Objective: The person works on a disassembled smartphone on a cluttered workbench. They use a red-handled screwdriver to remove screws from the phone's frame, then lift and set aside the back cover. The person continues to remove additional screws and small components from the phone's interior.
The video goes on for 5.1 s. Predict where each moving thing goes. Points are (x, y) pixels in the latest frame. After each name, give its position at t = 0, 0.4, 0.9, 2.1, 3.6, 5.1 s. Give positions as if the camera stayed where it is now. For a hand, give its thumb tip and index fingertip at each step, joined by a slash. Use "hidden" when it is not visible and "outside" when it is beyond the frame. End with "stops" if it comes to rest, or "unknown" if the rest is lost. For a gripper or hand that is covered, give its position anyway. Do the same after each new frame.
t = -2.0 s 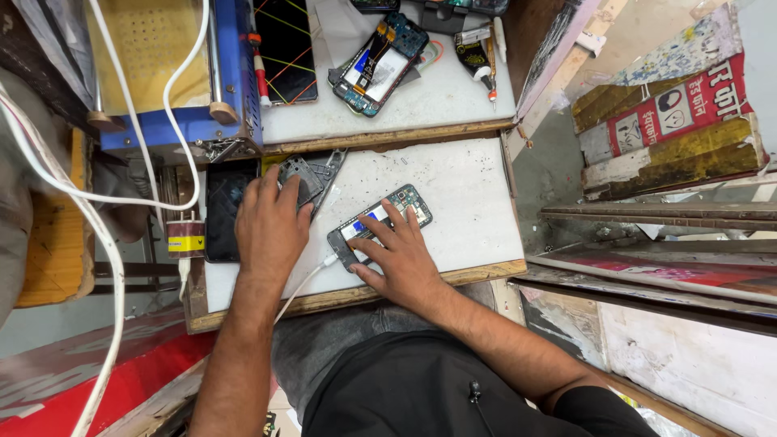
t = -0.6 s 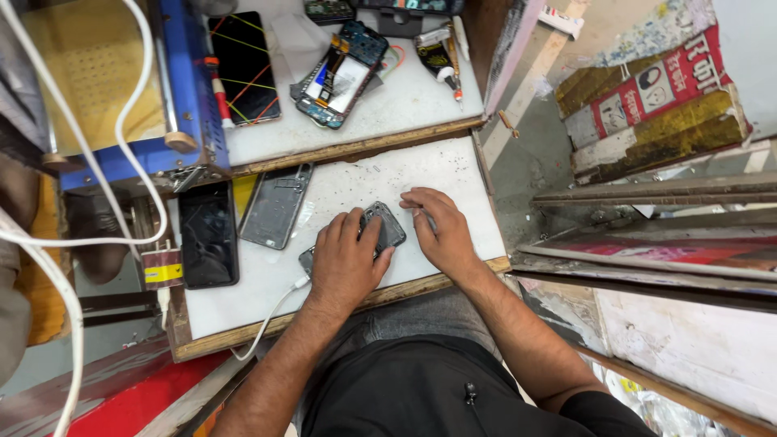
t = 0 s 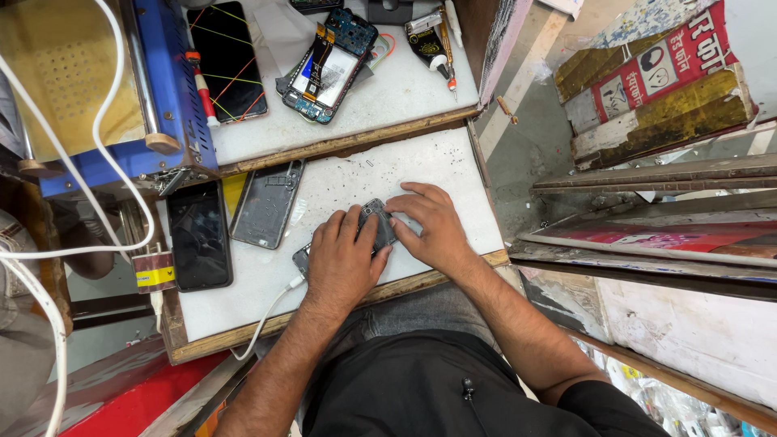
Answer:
white charging cable: (270, 311) (270, 311) (270, 311) (278, 328) (296, 327) (297, 319)
left hand: (387, 252)/(373, 216) (389, 255)/(373, 215) (386, 252)/(378, 222) (383, 244)/(370, 237) (355, 227)/(349, 214) (360, 204)/(361, 206)
right hand: (395, 222)/(389, 209) (386, 233)/(382, 210) (385, 239)/(385, 203) (385, 242)/(379, 218) (373, 228)/(373, 205) (383, 221)/(371, 213)

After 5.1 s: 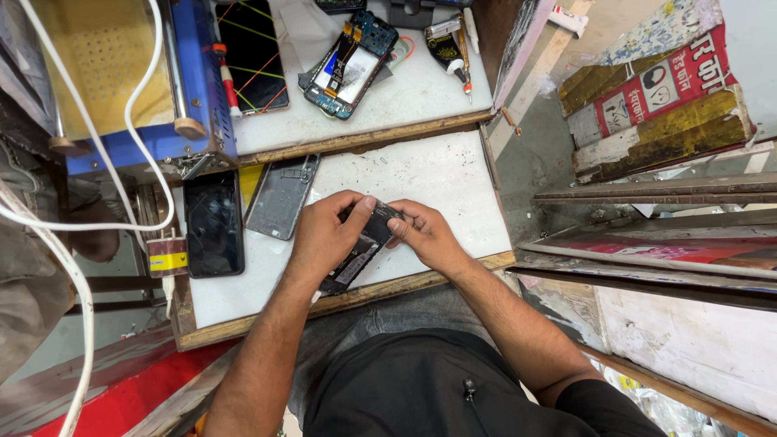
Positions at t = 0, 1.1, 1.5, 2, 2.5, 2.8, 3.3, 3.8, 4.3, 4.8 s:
gray phone back cover: (282, 197) (282, 197) (282, 197) (282, 197) (282, 197) (282, 197) (282, 197) (319, 195) (325, 200) (322, 204)
white charging cable: (308, 308) (303, 321) (302, 325) (298, 315) (297, 313) hidden hidden hidden hidden (291, 306)
left hand: (370, 202)/(369, 205) (377, 242)/(359, 224) (361, 229)/(359, 218) (362, 228)/(371, 229) (366, 230)/(374, 236) (372, 262)/(357, 206) (370, 266)/(365, 227) (322, 234)/(311, 190) (328, 249)/(311, 213) (283, 131)/(248, 91)
right hand: (391, 221)/(378, 212) (388, 244)/(381, 208) (382, 238)/(384, 255) (393, 241)/(389, 213) (392, 244)/(386, 231) (395, 239)/(390, 229) (395, 250)/(396, 238) (399, 235)/(399, 228) (403, 223)/(400, 215) (403, 217)/(399, 211)

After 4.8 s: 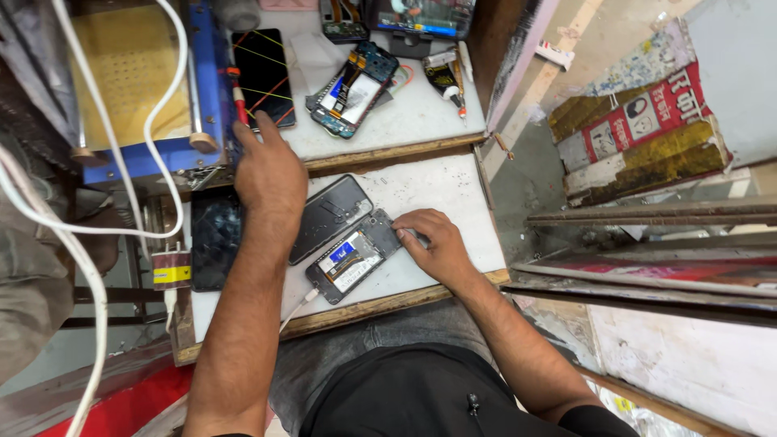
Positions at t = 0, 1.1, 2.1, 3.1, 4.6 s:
red-handled screwdriver: (239, 101) (271, 205) (259, 250) (258, 268) (281, 281)
left hand: (287, 149)/(255, 112) (266, 196)/(257, 191) (274, 248)/(234, 229) (276, 262)/(227, 245) (298, 275)/(265, 266)
right hand: (400, 234)/(396, 228) (395, 237)/(392, 231) (384, 255)/(376, 234) (351, 303)/(336, 285) (336, 312)/(321, 284)

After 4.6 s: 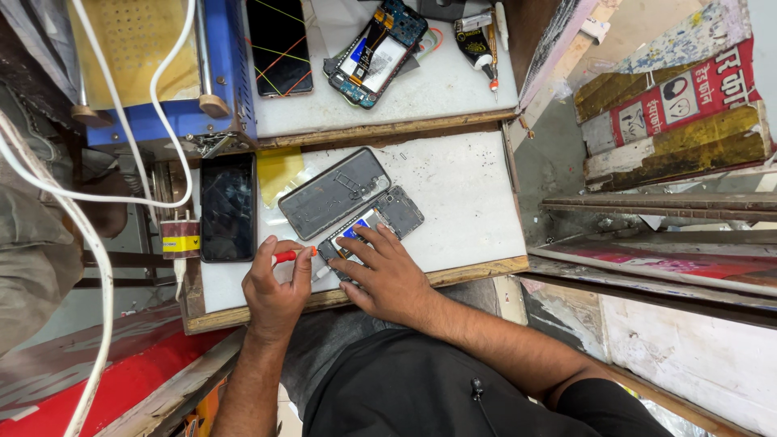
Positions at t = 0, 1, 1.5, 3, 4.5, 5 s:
red-handled screwdriver: (291, 255) (309, 255) (311, 240) (309, 236) (272, 211) (296, 240)
left hand: (309, 249)/(275, 239) (326, 259)/(312, 243) (319, 245)/(314, 216) (318, 245)/(309, 222) (286, 208)/(253, 189) (307, 238)/(265, 212)
right hand: (345, 288)/(331, 260) (346, 289)/(334, 260) (341, 284)/(335, 252) (341, 279)/(334, 253) (340, 266)/(337, 237) (346, 263)/(345, 244)

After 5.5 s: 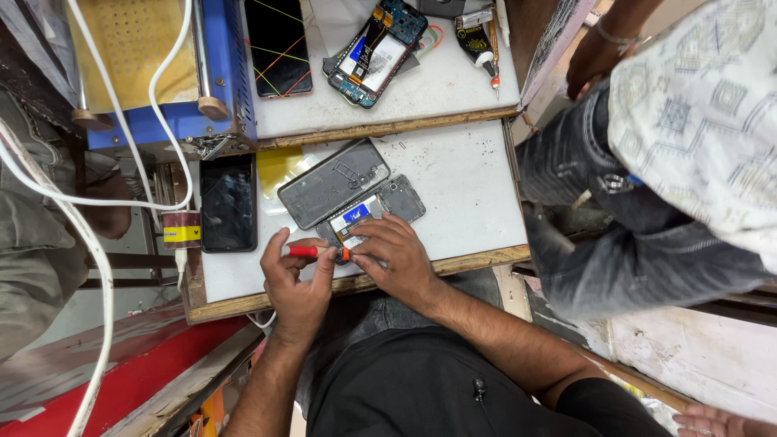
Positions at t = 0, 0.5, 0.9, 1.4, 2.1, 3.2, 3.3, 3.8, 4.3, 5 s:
left hand: (332, 253)/(287, 229) (340, 254)/(298, 235) (342, 252)/(301, 234) (327, 253)/(287, 246) (334, 261)/(305, 248) (334, 279)/(345, 255) (331, 276)/(342, 254) (332, 279)/(345, 256) (338, 279)/(349, 259) (345, 277)/(351, 259)
right hand: (353, 261)/(356, 254) (356, 259)/(358, 252) (359, 256)/(361, 251) (352, 260)/(352, 240) (355, 258)/(347, 248) (339, 275)/(318, 234) (345, 270)/(315, 239) stops

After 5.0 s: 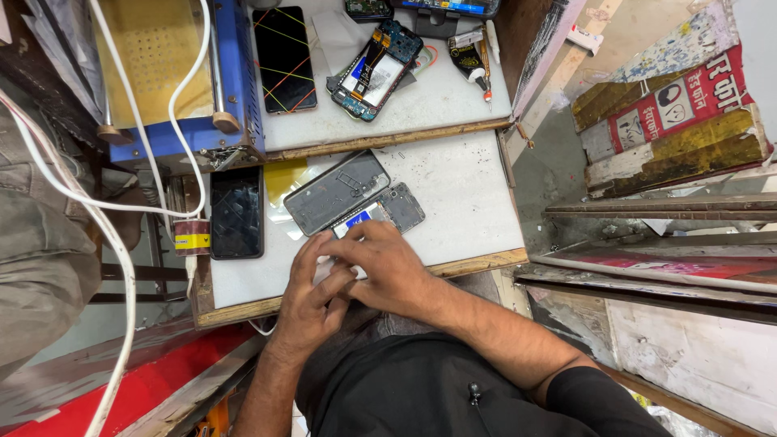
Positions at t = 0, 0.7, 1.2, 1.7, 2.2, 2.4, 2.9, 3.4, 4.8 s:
red-handled screwdriver: hidden hidden (297, 248) (291, 200) (280, 233) (280, 241) (279, 242) (278, 244) (322, 246)
left hand: (348, 286)/(354, 268) (345, 283)/(345, 272) (308, 249)/(276, 229) (303, 204)/(267, 176) (292, 237)/(252, 211) (290, 243)/(253, 217) (290, 243)/(253, 219) (289, 247)/(251, 222) (329, 258)/(326, 235)
right hand: (349, 279)/(320, 248) (356, 278)/(321, 254) (378, 237)/(377, 229) (422, 200)/(420, 216) (403, 214)/(403, 211) stops

